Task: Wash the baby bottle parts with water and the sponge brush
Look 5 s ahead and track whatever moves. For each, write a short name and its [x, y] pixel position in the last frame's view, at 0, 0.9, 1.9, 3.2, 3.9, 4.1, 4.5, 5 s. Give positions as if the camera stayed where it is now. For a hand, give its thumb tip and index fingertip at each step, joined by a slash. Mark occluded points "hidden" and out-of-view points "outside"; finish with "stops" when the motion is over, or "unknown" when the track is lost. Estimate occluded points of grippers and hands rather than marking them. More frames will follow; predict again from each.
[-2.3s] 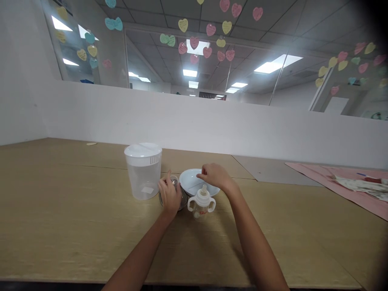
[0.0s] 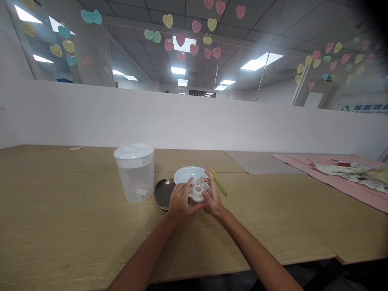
clear dome bottle cap: [199, 187] [218, 174] hidden hidden hidden hidden hidden hidden
white screw ring: [198, 194] [199, 194] [199, 193] [209, 177] [212, 175] [208, 179] stops
clear silicone nipple: hidden [200, 188] [199, 186] [216, 174] [218, 172] [212, 176] [212, 174] [210, 178]
right hand: [204, 193]/[206, 173] [214, 179]/[220, 168] [207, 185]/[202, 181] [209, 182]/[207, 171] [213, 175]/[210, 174] [207, 180]/[205, 178] [207, 180]/[208, 172] [205, 184]/[210, 180]

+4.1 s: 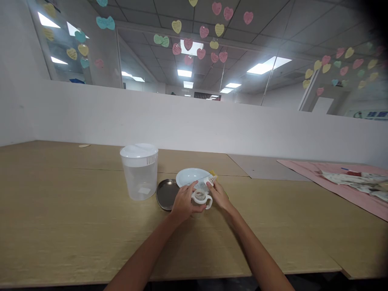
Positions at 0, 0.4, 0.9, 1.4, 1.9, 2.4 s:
white screw ring: [210, 182] [212, 181] [211, 183] [210, 184] [210, 185] [202, 188]
left hand: [204, 207]/[198, 182] [204, 207]/[198, 182] [205, 207]/[198, 182] [205, 207]/[198, 181] [179, 182]/[163, 172] [154, 173]/[122, 173]

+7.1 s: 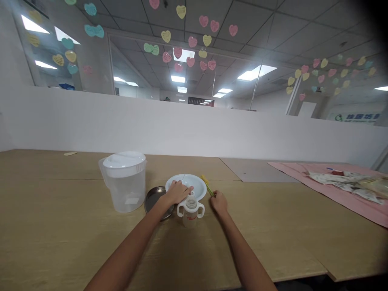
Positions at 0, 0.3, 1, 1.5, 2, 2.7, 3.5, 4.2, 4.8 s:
clear dome bottle cap: hidden hidden hidden hidden hidden hidden [176, 194] [184, 191] hidden
bottle straw with white weight: hidden hidden [177, 186] [177, 185] [177, 188] [159, 185] [153, 203] stops
yellow sponge brush with green handle: [209, 188] [210, 184] [198, 182] [197, 184] [198, 187] [200, 177] [196, 187] [196, 189] [202, 186]
left hand: [191, 191]/[190, 194] [193, 192]/[187, 197] [183, 188]/[179, 183] [183, 186]/[181, 184] [182, 189]/[181, 186] [160, 184]/[159, 185] [180, 194]/[179, 190] [185, 195]/[183, 184] [164, 193]/[160, 179]
right hand: [215, 198]/[212, 196] [217, 195]/[214, 193] [210, 191]/[208, 197] [209, 193]/[208, 198] [212, 193]/[212, 198] [208, 187]/[207, 185] [210, 184]/[210, 187] [213, 181]/[211, 186] [220, 183]/[219, 188]

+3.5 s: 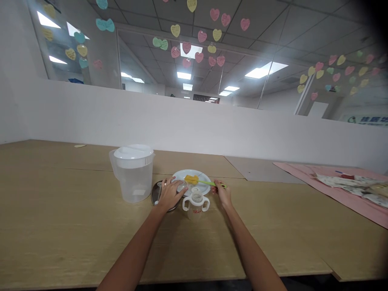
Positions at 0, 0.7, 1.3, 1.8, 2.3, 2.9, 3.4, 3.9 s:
clear dome bottle cap: [181, 188] [190, 185] hidden hidden hidden hidden hidden hidden
left hand: [186, 188]/[184, 184] [191, 189]/[189, 178] [170, 187]/[166, 173] [183, 186]/[185, 186] [190, 189]/[189, 194] [184, 185]/[186, 181] [181, 182]/[187, 182] [183, 184]/[185, 177]
right hand: [215, 179]/[215, 183] [218, 177]/[216, 182] [225, 179]/[224, 185] [220, 178]/[218, 184] [221, 179]/[220, 184] [219, 178]/[218, 184] [219, 178]/[217, 183] [221, 176]/[220, 181]

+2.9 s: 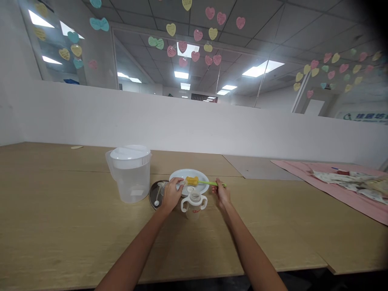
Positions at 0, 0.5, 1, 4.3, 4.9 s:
white screw ring: [192, 189] [192, 189] [192, 189] [188, 180] [190, 182]
clear silicone nipple: [181, 184] [179, 179] [179, 181] [163, 191] [163, 191]
left hand: [181, 185]/[183, 180] [178, 181]/[184, 182] [180, 184]/[182, 176] [188, 186]/[187, 175] [189, 186]/[188, 177]

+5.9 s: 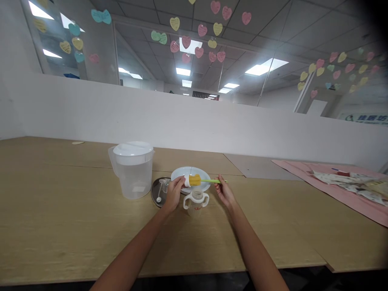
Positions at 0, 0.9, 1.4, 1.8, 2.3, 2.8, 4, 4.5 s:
clear baby bottle with white handles: [196, 204] [196, 204] [196, 204] [196, 204] [196, 204] [196, 204] [193, 199] [173, 187]
white screw ring: [187, 180] [185, 178] [170, 185] [174, 192] [174, 194] [173, 195] [169, 198] hidden
yellow sponge brush with green handle: [202, 180] [204, 179] [208, 176] [208, 176] [208, 177] hidden [215, 172] [202, 179]
left hand: [185, 178]/[188, 182] [183, 181]/[185, 173] [172, 186]/[173, 180] [175, 195]/[175, 191] [176, 196]/[175, 192] [176, 197]/[174, 194] [198, 201]/[191, 186] [182, 187]/[180, 176]

